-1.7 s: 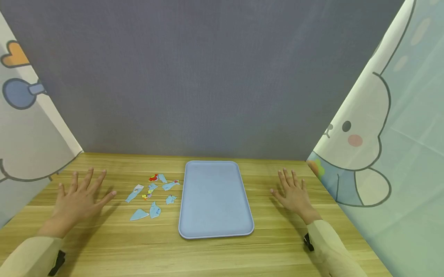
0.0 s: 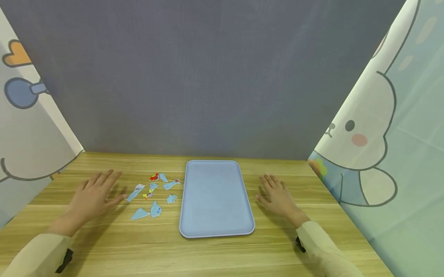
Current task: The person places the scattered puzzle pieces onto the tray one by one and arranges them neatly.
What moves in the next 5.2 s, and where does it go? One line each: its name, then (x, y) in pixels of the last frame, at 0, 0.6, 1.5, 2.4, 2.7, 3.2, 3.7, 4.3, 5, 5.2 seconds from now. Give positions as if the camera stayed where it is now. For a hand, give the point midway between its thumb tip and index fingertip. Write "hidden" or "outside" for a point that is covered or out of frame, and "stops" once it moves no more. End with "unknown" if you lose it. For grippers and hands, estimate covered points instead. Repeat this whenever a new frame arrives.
long blue puzzle piece with white tip: (135, 193) (135, 193) (135, 193) (136, 192) (136, 192) (137, 191) (137, 191) (137, 191) (143, 187) (148, 188)
left hand: (117, 186) (122, 191) (129, 198) (129, 199) (129, 199) (129, 197) (129, 197) (128, 198) (135, 194) (141, 195)
right hand: (260, 189) (253, 195) (246, 204) (245, 208) stops

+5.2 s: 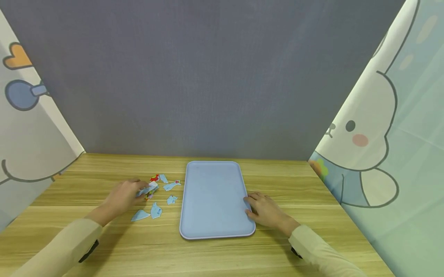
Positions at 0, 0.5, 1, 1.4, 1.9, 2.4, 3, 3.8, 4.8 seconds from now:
long blue puzzle piece with white tip: (148, 189) (160, 187) (171, 186) (177, 183) (183, 179) (188, 174) (194, 172) (197, 170) (200, 169)
left hand: (141, 196) (153, 194) (165, 193) (171, 188) (178, 184) (183, 179) (188, 177) (192, 174) (196, 172)

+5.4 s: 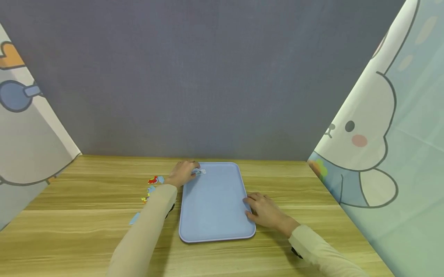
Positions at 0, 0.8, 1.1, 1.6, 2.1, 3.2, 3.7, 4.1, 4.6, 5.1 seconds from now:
left hand: (195, 174) (183, 179) (179, 183) (175, 189) (170, 191) (166, 192) (166, 192) (166, 193) (167, 191) (173, 186)

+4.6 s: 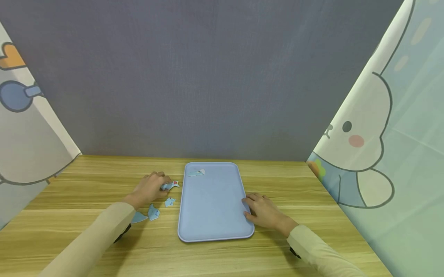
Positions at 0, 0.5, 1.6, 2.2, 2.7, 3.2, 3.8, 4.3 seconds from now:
blue puzzle piece with red mark: (170, 185) (175, 180) (194, 179) (204, 176) (212, 172) (217, 170) stops
left hand: (166, 191) (171, 186) (190, 183) (201, 180) (209, 177) (214, 173) (216, 173) (217, 175)

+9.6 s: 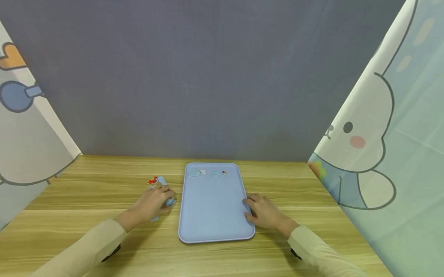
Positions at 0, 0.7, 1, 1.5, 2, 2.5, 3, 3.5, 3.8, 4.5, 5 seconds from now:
small jagged blue puzzle piece: (171, 202) (170, 202) (171, 202) (171, 202) (171, 198) (173, 191) (177, 189) (184, 187) (188, 186) (195, 181) (195, 181)
left hand: (169, 206) (170, 207) (170, 207) (170, 207) (171, 203) (173, 195) (177, 192) (184, 191) (188, 191) (195, 186) (195, 184)

